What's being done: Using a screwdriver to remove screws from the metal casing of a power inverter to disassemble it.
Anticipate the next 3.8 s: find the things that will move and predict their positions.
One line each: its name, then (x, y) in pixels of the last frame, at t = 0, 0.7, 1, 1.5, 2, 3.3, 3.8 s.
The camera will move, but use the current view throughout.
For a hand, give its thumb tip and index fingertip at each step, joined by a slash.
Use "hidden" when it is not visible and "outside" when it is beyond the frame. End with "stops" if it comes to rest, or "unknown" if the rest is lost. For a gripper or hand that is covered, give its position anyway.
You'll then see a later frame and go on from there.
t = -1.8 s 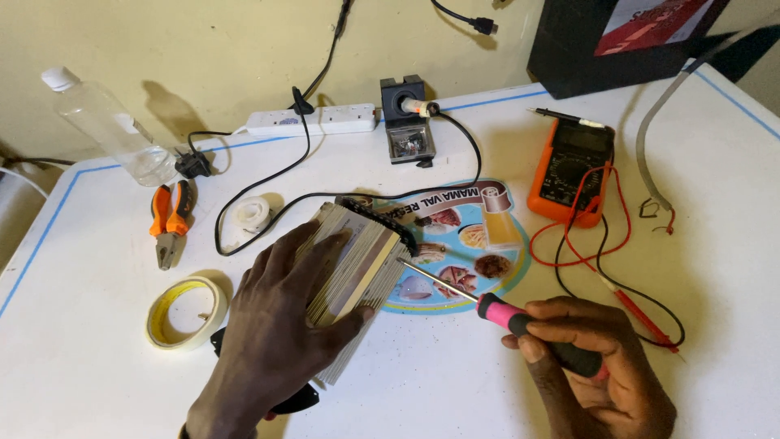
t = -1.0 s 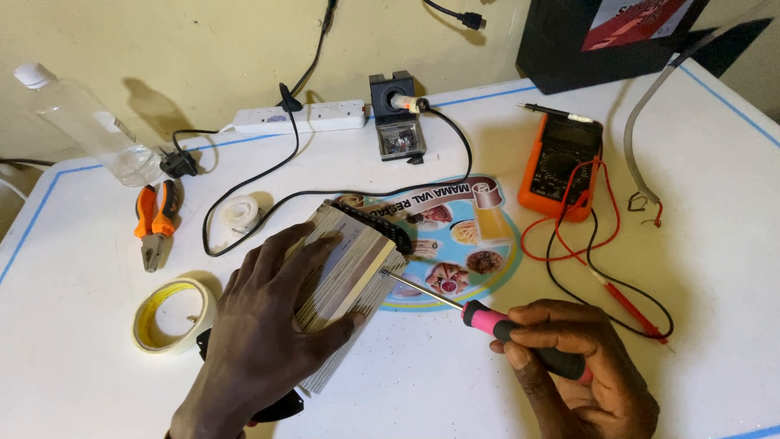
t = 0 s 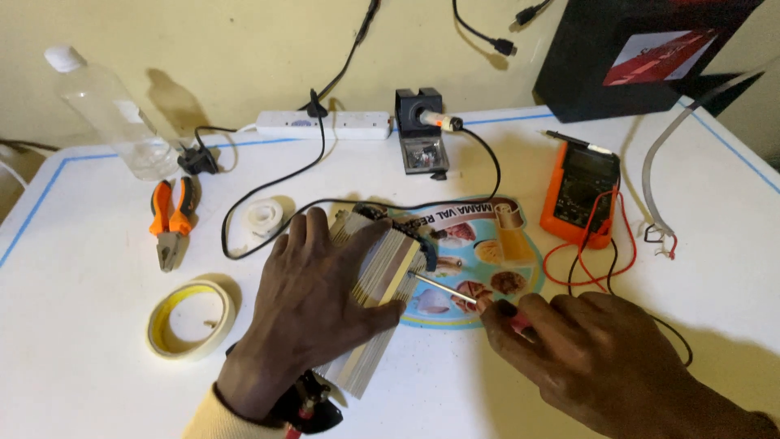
pink and black screwdriver: (500, 311) (525, 274) (530, 274) (533, 276) (527, 277) (526, 280) (442, 246)
silver metal power inverter: (351, 305) (360, 301) (366, 300) (364, 301) (364, 303) (337, 312) (343, 311)
left hand: (400, 306)/(392, 219) (393, 259)/(382, 217) (397, 261)/(386, 213) (395, 260)/(385, 214) (395, 262)/(383, 216) (334, 412)/(328, 403) (296, 410)/(316, 397)
right hand: (542, 334)/(486, 301) (562, 301)/(568, 279) (576, 287)/(563, 276) (562, 300)/(577, 272) (556, 293)/(559, 266) (517, 311)/(518, 277) (432, 280)/(436, 245)

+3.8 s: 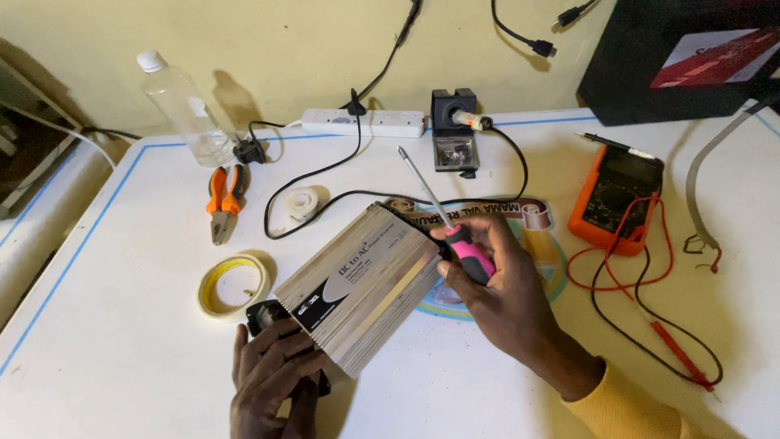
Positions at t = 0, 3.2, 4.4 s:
pink and black screwdriver: (456, 235) (506, 376) (551, 389)
left hand: (314, 369)/(331, 360) (358, 349)/(322, 305) (364, 360)/(318, 316)
right hand: (444, 265)/(450, 234) (530, 425)/(555, 369) (607, 422)/(593, 390)

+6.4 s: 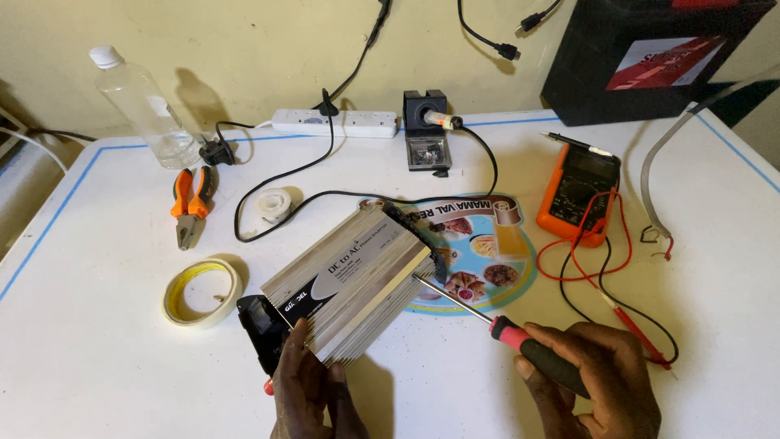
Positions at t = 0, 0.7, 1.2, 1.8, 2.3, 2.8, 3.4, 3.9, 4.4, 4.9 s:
pink and black screwdriver: (506, 332) (540, 337) (562, 325) (508, 431) (496, 421) (504, 405) (487, 402) (508, 396) (503, 410) (512, 411)
silver metal power inverter: (349, 283) (338, 313) (337, 329) (344, 337) stops
left hand: (337, 372)/(296, 326) (280, 375)/(251, 344) (255, 293)/(249, 273) (363, 255)/(358, 233) (359, 267)/(370, 249) (362, 268)/(370, 251) (363, 270)/(370, 256) stops
right hand: (527, 353)/(536, 323) (570, 371)/(562, 335) (593, 359)/(574, 340) (575, 427)/(559, 386) outside/(537, 409) outside/(532, 403) (509, 403)/(484, 381) (559, 414)/(555, 388) (550, 428)/(545, 382) outside/(541, 383)

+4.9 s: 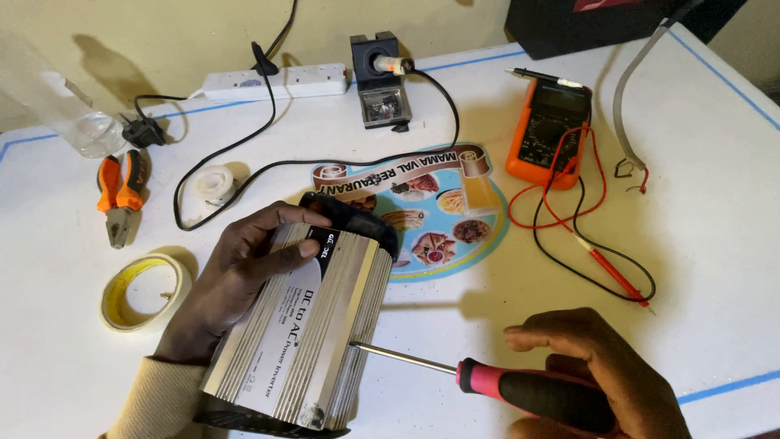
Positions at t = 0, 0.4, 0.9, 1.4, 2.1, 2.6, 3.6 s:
pink and black screwdriver: (478, 377) (477, 357) (477, 357) (486, 360) (498, 366) (523, 351) (500, 330)
left hand: (315, 249)/(323, 227) (315, 249)/(323, 225) (315, 249)/(323, 224) (318, 248)/(321, 216) (356, 360)/(366, 318) (362, 331)/(361, 358) (204, 309)/(202, 276)
right hand: (525, 404)/(508, 342) (532, 370)/(522, 332) (544, 389)/(539, 363) (530, 384)/(527, 342) (545, 409)/(555, 369) (578, 391)/(579, 349) (545, 351)/(555, 319)

